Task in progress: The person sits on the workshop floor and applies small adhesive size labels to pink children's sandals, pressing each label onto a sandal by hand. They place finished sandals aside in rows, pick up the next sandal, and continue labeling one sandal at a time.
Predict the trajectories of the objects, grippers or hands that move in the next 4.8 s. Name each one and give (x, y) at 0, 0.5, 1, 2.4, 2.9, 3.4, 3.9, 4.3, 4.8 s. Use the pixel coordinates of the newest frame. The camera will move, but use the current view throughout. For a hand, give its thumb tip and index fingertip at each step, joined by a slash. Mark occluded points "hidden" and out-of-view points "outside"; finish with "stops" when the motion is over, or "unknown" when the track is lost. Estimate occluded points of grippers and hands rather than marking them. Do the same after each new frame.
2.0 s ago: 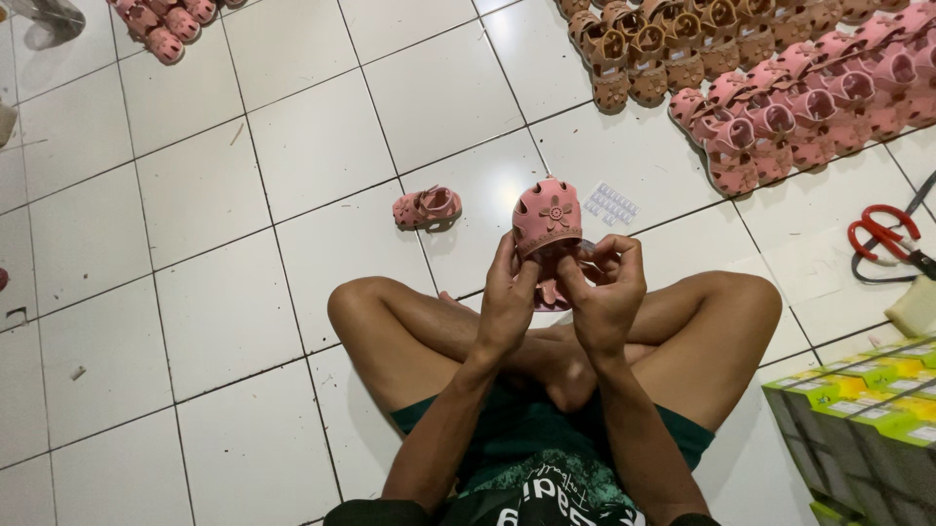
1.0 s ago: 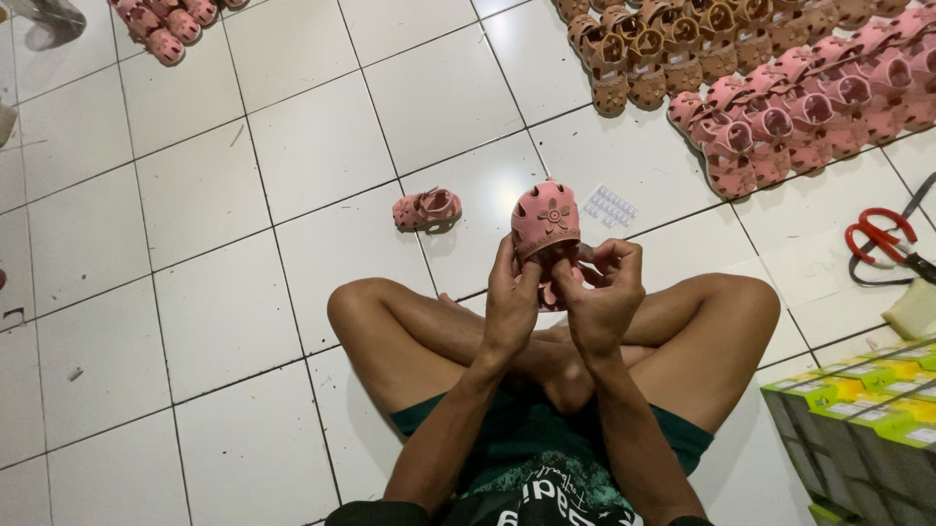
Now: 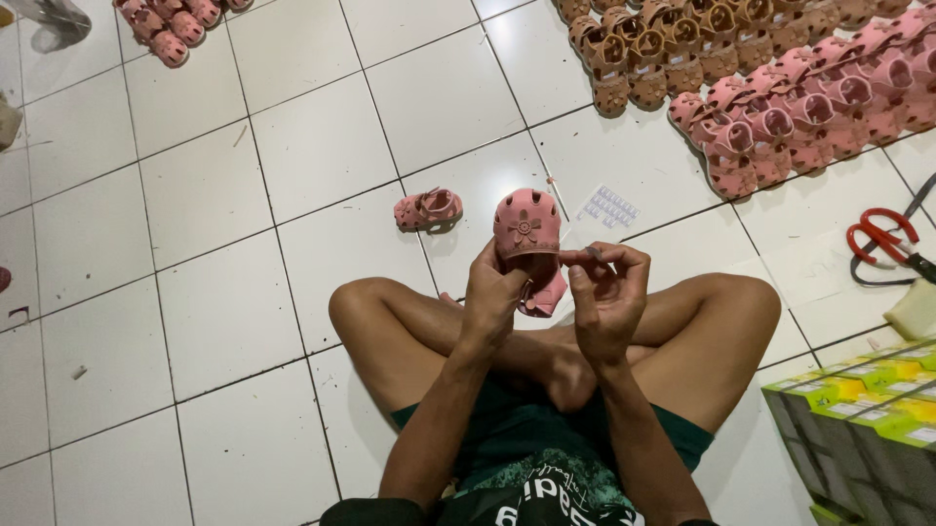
pink child's sandal: (529, 245) (533, 234) (544, 232) (663, 131) stops
pink child's sandal: (429, 210) (429, 210) (429, 210) (429, 210) (429, 210) (429, 210) (425, 202) (514, 229) (527, 214)
small adhesive size label: (594, 251) (587, 228) (603, 235) (677, 231) (597, 232) (547, 242) (566, 247) (571, 223) (572, 195)
left hand: (536, 258)/(536, 237) (502, 224)/(542, 219) (506, 230)/(551, 228) (601, 206)/(598, 201) (590, 231)/(589, 229) (533, 249)/(534, 243) (432, 184)/(433, 194) (509, 229)/(516, 228) (506, 226)/(522, 213)
right hand: (575, 267)/(602, 254) (575, 261)/(593, 235) (589, 272)/(610, 244) (696, 239)/(693, 233) (603, 237)/(604, 227) (555, 245)/(563, 236) (576, 252)/(582, 243) (556, 250)/(583, 220) (555, 246)/(596, 198)

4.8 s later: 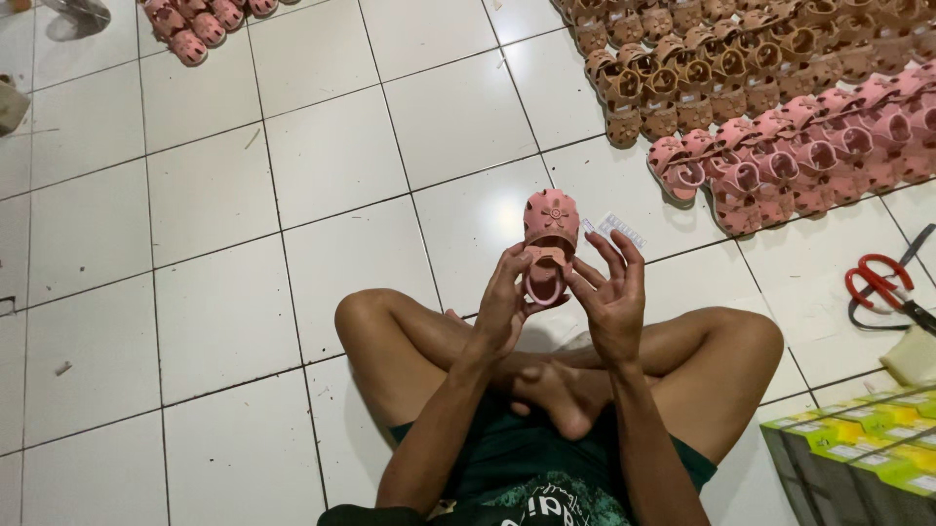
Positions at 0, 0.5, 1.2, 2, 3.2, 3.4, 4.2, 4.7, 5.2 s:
pink child's sandal: (548, 245) (530, 265) (544, 268) (568, 267) stops
small adhesive size label: (591, 228) (619, 253) (604, 265) (592, 286) (567, 276) stops
left hand: (524, 255)/(538, 242) (500, 256)/(572, 254) (504, 270)/(553, 255) (565, 293)/(555, 252) (561, 293)/(552, 253) (559, 290)/(548, 253) (553, 286)/(547, 255) stops
right hand: (571, 278)/(613, 233) (621, 292)/(653, 252) (622, 297)/(645, 259) (603, 293)/(628, 272) (585, 282)/(609, 274) stops

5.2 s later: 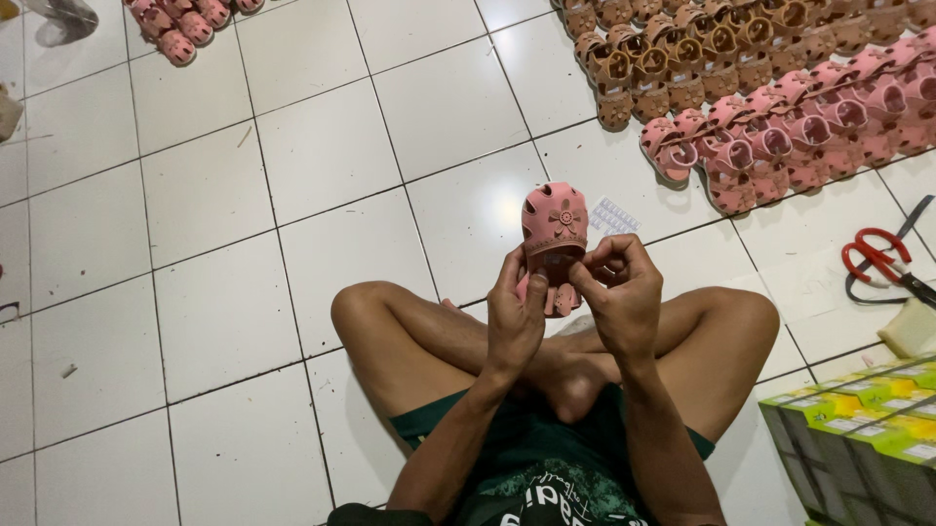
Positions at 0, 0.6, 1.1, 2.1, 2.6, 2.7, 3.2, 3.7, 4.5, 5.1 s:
pink child's sandal: (554, 243) (552, 244) (547, 241) (542, 249) (549, 249) (548, 249) (550, 248) (548, 251) (532, 249) (607, 284)
left hand: (541, 267)/(537, 242) (539, 266)/(537, 243) (537, 266)/(538, 242) (529, 255)/(541, 247) (538, 262)/(547, 254) (541, 263)/(548, 257) (546, 262)/(551, 254) (545, 265)/(550, 260) (535, 255)/(544, 238) (568, 245)/(591, 273)
right hand: (574, 263)/(595, 255) (571, 265)/(592, 258) (571, 261)/(591, 258) (580, 265)/(599, 259) (574, 263)/(600, 251) (574, 264)/(603, 252) (571, 259)/(606, 251) (566, 260)/(605, 256) (587, 260)/(599, 250) (640, 272)/(632, 257)

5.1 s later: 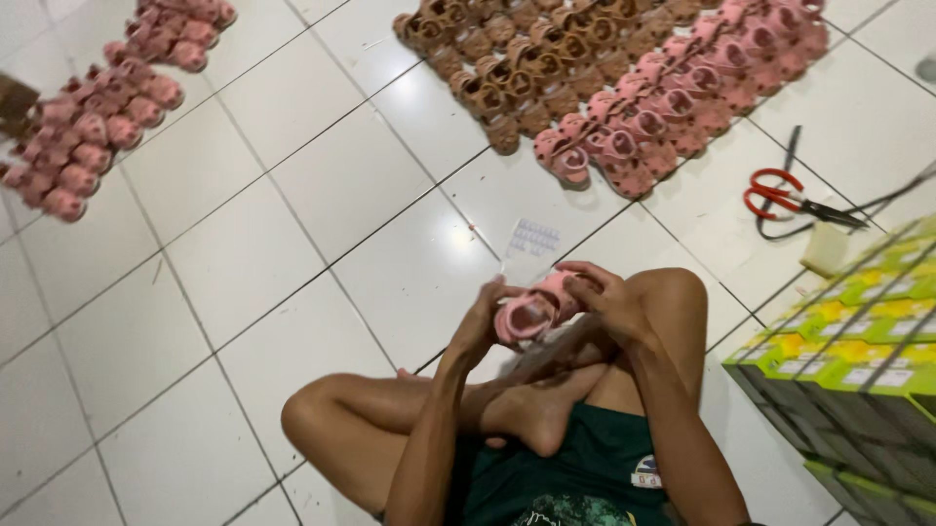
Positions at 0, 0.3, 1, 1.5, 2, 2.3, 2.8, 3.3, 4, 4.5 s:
pink child's sandal: (538, 308) (610, 207) (598, 192) (589, 186) stops
left hand: (494, 280)/(526, 296) (500, 301)/(503, 302) (484, 317)/(486, 317) (526, 350)/(498, 303) (475, 312)/(470, 287) (443, 321)/(442, 311) (442, 350)/(433, 337) (422, 322)/(401, 313) (297, 166)/(265, 161) (271, 139)/(240, 131)
right hand: (568, 283)/(558, 269) (634, 207)/(635, 210) (619, 196)/(627, 203) (595, 220)/(618, 218) (539, 263)/(536, 269) (512, 309)/(515, 306) (469, 328)/(472, 311) (445, 293)/(457, 269) (332, 164)/(341, 133) (279, 124)/(290, 89)

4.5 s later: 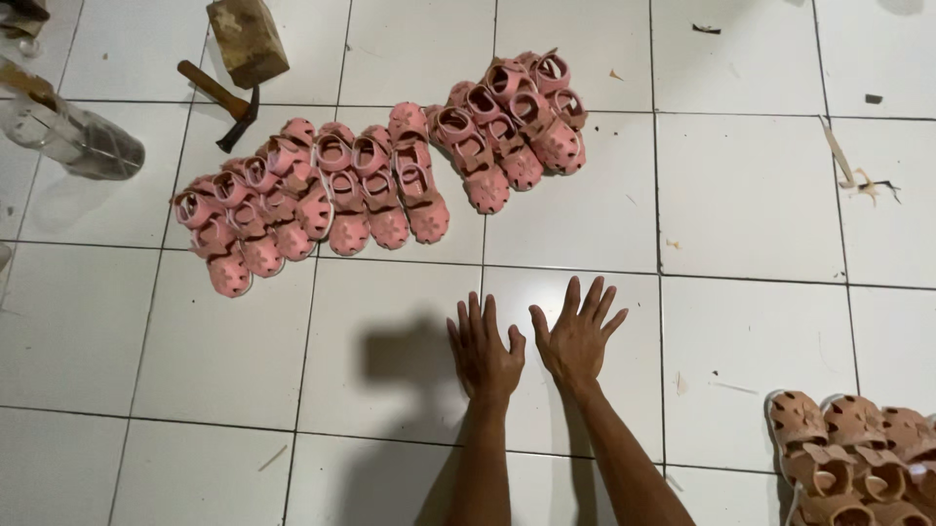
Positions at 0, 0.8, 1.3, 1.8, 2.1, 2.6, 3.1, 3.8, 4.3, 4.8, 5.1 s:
pair of pink sandals: (535, 117) (527, 130) (574, 272) (570, 401) (558, 517) outside outside outside stops
pair of pink sandals: (562, 91) (555, 102) (617, 262) (617, 385) (606, 503) outside outside outside outside outside outside
left hand: (512, 328)/(486, 295) (508, 344)/(485, 314) (507, 331)/(486, 302) (511, 337)/(489, 310) (506, 459)/(497, 428) outside outside outside outside outside outside
right hand: (534, 311)/(579, 278) (538, 139)/(527, 108) (581, 300)/(588, 261) (581, 415)/(585, 374) outside/(572, 485) outside outside outside outside outside outside

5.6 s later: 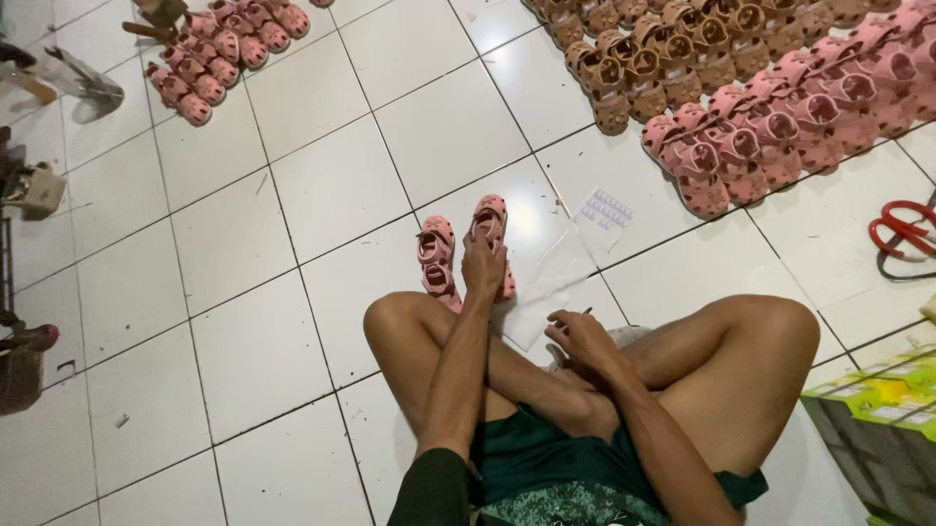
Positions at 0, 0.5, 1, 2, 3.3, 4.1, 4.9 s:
pair of pink sandals: (491, 248) (509, 246) (526, 233) (546, 250) (491, 251) stops
clear sheet of size labels: (569, 260) (569, 260) (569, 260) (569, 260) (600, 240) (590, 262) (614, 275)
left hand: (508, 239)/(484, 222) (506, 257)/(526, 245) (529, 241)/(547, 227) (550, 270)/(567, 252) (611, 234)/(573, 212) (599, 254)/(594, 250) (615, 259)/(610, 243)
right hand: (548, 328)/(550, 316) (545, 306)/(546, 299) (545, 315)/(541, 300) (542, 311)/(542, 317) (615, 256)/(623, 247) (614, 261)/(635, 233) (646, 270)/(669, 235)

